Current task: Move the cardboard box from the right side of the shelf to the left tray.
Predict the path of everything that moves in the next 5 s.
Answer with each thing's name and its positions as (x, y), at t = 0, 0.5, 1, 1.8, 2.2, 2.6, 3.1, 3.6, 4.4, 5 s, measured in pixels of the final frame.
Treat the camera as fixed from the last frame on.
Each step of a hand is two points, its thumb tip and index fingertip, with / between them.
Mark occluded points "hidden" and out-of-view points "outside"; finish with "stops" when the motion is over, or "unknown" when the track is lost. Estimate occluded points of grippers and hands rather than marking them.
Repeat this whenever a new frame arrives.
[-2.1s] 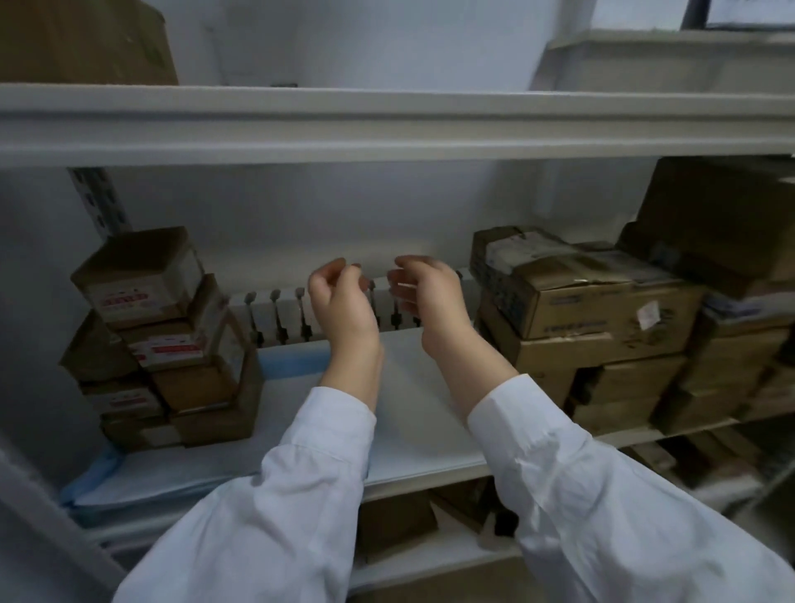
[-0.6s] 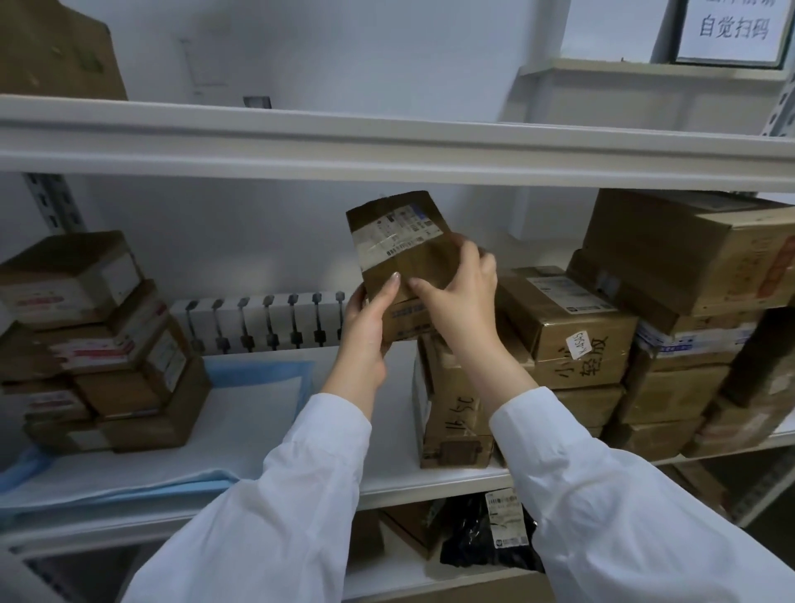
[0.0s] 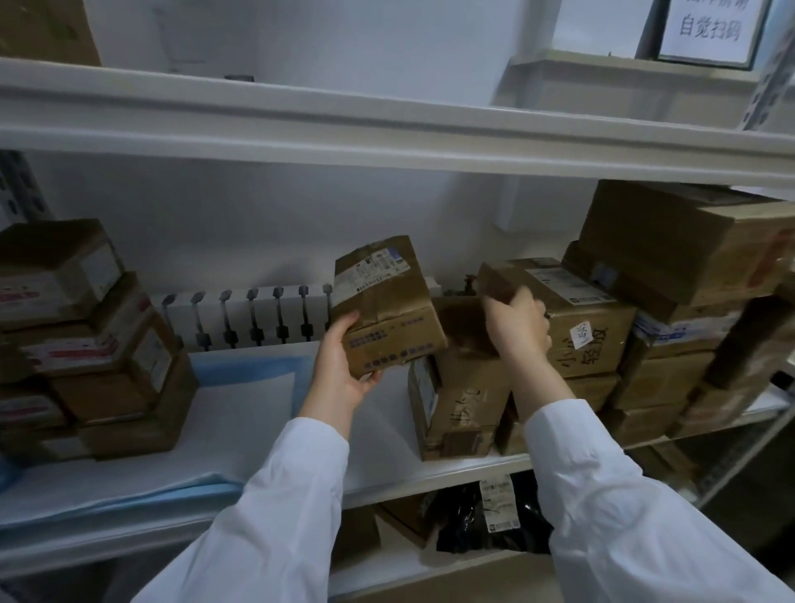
cardboard box with blue print and white label: (385, 307) (399, 300) (381, 273) (233, 353) (214, 396) (210, 421) (208, 441) (221, 438) stops
flat cardboard box with dark top: (470, 342) (478, 341) (463, 302) (346, 289) (252, 318) (216, 342) (201, 369) (200, 369) (211, 373) (211, 373)
cardboard box marked 16-50: (460, 398) (460, 398) (460, 398) (460, 398) (460, 398) (460, 398) (460, 398) (460, 398) (460, 398) (462, 375)
left hand: (363, 312)/(369, 322) (375, 308)/(381, 318) (346, 286)/(362, 292) (223, 369)/(225, 372) (200, 392)/(203, 401) (193, 409)/(194, 413) (184, 420)/(194, 428) (163, 387)/(165, 405) (332, 344)/(340, 341) (463, 361)/(457, 387)
right hand: (489, 294)/(512, 289) (496, 336)/(537, 334) (481, 313)/(509, 317) (338, 310)/(371, 313) (276, 332)/(280, 332) (239, 350)/(246, 352) (223, 373)/(242, 383) (229, 366)/(243, 378) (379, 314)/(372, 312) (467, 341)/(492, 340)

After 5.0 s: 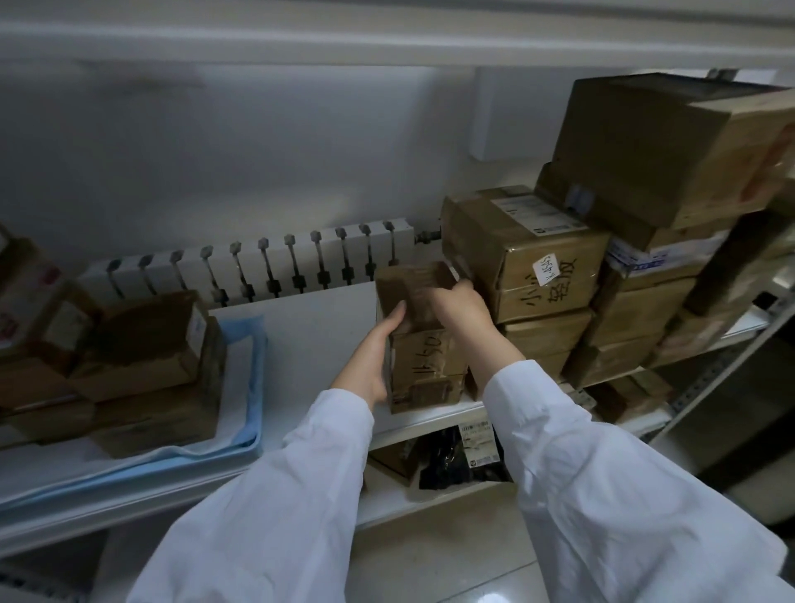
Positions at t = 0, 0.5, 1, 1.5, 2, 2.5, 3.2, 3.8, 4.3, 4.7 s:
cardboard box marked 16-50: (422, 326) (373, 296) (369, 313) (330, 310) (312, 296) (313, 307) (196, 261) (73, 257) (54, 233) (54, 237)
cardboard box with black square print: (427, 390) (427, 390) (421, 366) (400, 346) (382, 350) (378, 351) (303, 292) (252, 278) (170, 320) (142, 336)
left hand: (416, 312)/(416, 340) (359, 289)/(371, 303) (335, 313)/(377, 319) (291, 320)/(340, 315) (267, 309)/(321, 309) (265, 315)/(313, 318) (137, 262)/(164, 272) outside/(38, 282) outside outside
right hand: (425, 288)/(455, 284) (437, 269)/(424, 281) (436, 318)/(424, 326) (400, 326)/(413, 313) (382, 318)/(409, 323) (365, 324)/(386, 331) (302, 302)/(324, 291) (248, 267)/(262, 274) (150, 277)/(169, 299) (144, 273)/(161, 300)

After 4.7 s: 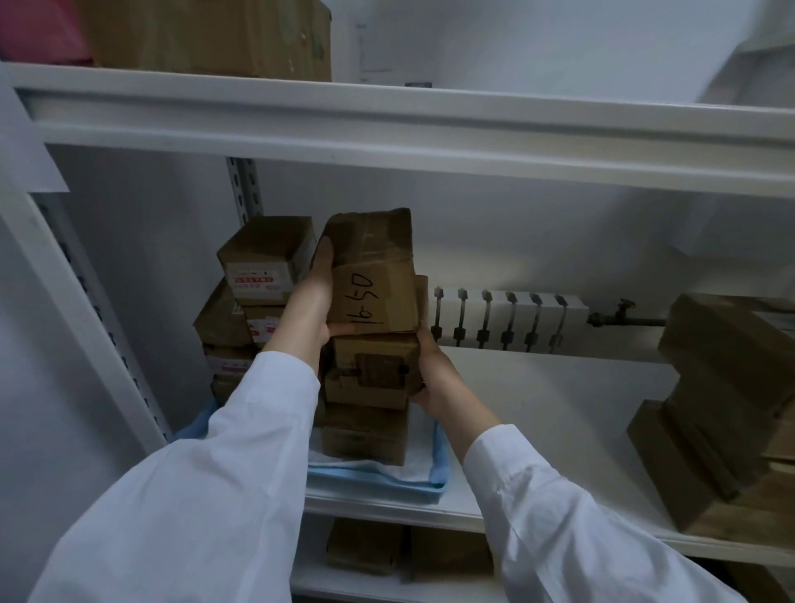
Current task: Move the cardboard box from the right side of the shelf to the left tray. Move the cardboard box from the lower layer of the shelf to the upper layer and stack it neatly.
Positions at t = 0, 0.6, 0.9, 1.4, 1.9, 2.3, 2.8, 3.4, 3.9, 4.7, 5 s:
cardboard box with black square print: (378, 358) (365, 368) (361, 366) (364, 369) (365, 369) (369, 369) (413, 355) stops
cardboard box with Chinese characters and K-4545 sticker: (735, 367) (735, 367) (735, 367) (735, 367) (735, 367) (735, 367) (735, 367) (735, 367) (735, 367) (692, 369) (673, 361)
left hand: (328, 232)/(340, 268) (320, 231)/(329, 275) (316, 234)/(317, 271) (315, 263)/(311, 296) (319, 290)/(319, 321) (329, 296)/(328, 320) (386, 293)/(313, 287) (624, 295)/(580, 272) (724, 314)/(705, 316) outside/(768, 403) outside
right hand: (412, 311)/(400, 332) (415, 315)/(389, 345) (395, 317)/(382, 339) (413, 302)/(387, 325) (409, 302)/(377, 322) (415, 300)/(389, 330) (464, 317)/(452, 330) (666, 324)/(651, 321) (776, 321)/(764, 319) outside outside

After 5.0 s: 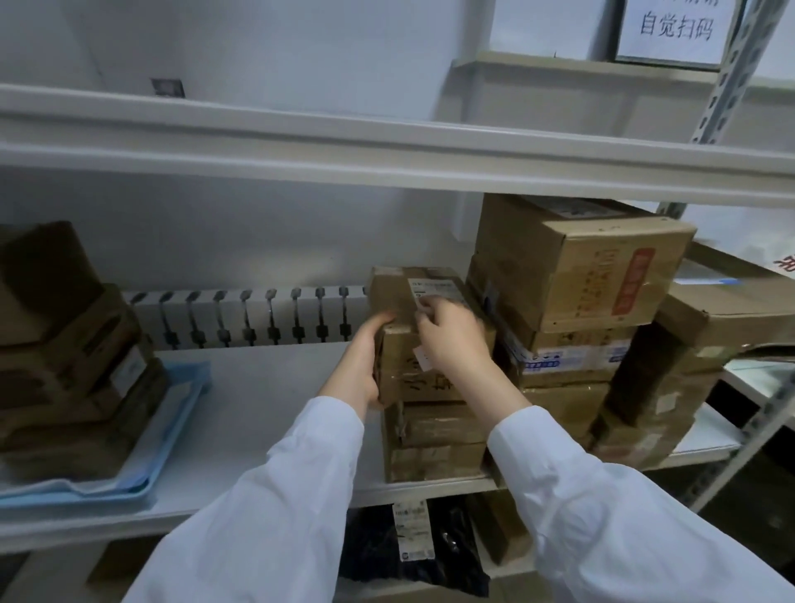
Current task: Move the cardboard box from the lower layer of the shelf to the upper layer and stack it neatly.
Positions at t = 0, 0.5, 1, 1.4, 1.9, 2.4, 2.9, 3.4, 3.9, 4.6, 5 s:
cardboard box with Chinese characters and K-4545 sticker: (425, 333) (355, 328) (309, 343) (292, 353) (253, 218) (154, 31) outside outside (223, 19) outside (200, 51)
left hand: (405, 310)/(422, 342) (325, 315)/(338, 343) (226, 320)/(240, 351) (57, 264)/(203, 345) outside/(27, 226) unknown
right hand: (421, 309)/(420, 300) (405, 289)/(421, 293) (385, 259)/(410, 266) (376, 256)/(386, 266) (374, 155)/(306, 194) outside outside outside (265, 30)/(274, 48) (277, 109)/(336, 19) (313, 186)/(315, 160)

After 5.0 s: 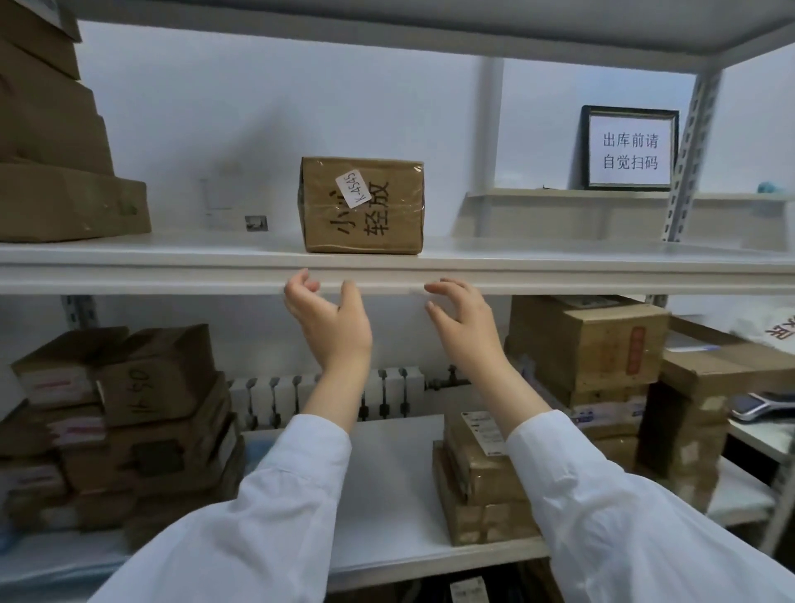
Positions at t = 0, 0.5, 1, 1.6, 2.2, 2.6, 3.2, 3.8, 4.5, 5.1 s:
taped cardboard box with large shipping label: (484, 454) (484, 454) (499, 449) (477, 450) (467, 440) (460, 441) (416, 438) (366, 435) (415, 442) (491, 438)
plain cardboard box with small stamp: (482, 513) (482, 513) (482, 513) (482, 513) (538, 462) (539, 454) (519, 444) (470, 467) (617, 474) outside
left hand: (344, 280)/(308, 269) (415, 364)/(419, 367) (462, 444)/(460, 449) (465, 444)/(438, 466) (443, 444)/(439, 462) (430, 445)/(429, 464) (382, 452)/(387, 461) (325, 465)/(334, 471) (391, 500)/(379, 454) (457, 524)/(412, 442)
right hand: (428, 299)/(424, 283) (472, 370)/(477, 359) (505, 432)/(515, 419) (497, 427)/(505, 425) (505, 458)/(500, 471) (497, 450)/(515, 461) (455, 447)/(479, 457) (430, 487)/(438, 477) (484, 470)/(457, 412) (519, 450)/(484, 377)

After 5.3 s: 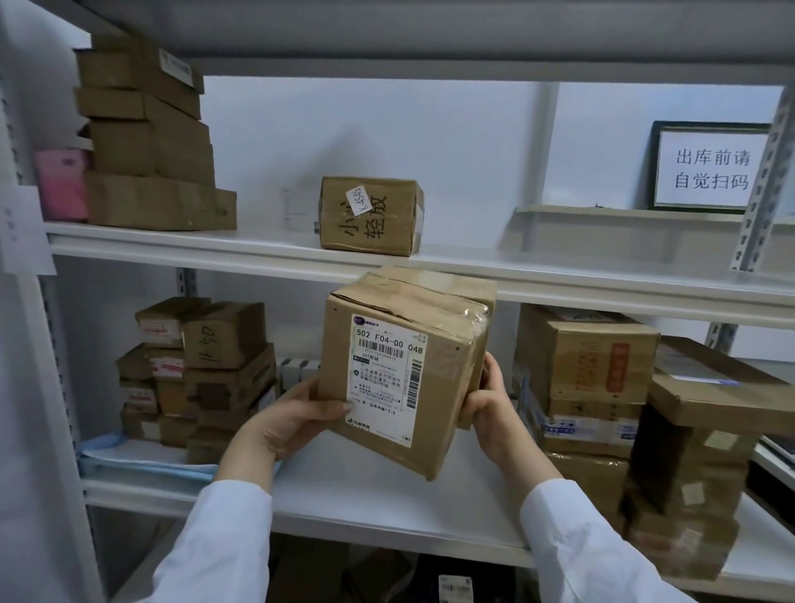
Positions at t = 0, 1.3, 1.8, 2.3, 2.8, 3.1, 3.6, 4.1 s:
taped cardboard box with large shipping label: (397, 377) (362, 106) (352, 59) (373, 63) (372, 51) (375, 61) (375, 66) (367, 65)
plain cardboard box with small stamp: (466, 311) (442, 153) (365, 147) (369, 143) (355, 120) (357, 124) (360, 130) (352, 128)
left hand: (352, 430)/(367, 385) (311, 147)/(325, 146) (280, 55)/(304, 102) (321, 48)/(324, 93) (344, 107)/(323, 78) (345, 120)/(337, 110) (339, 138)/(340, 153) (326, 132)/(326, 150)
right hand: (465, 417)/(460, 353) (450, 181)/(472, 169) (404, 159)/(419, 135) (418, 138)/(420, 138) (412, 133)/(404, 131) (410, 150)/(411, 141) (404, 149)/(413, 153) (397, 146)/(410, 152)

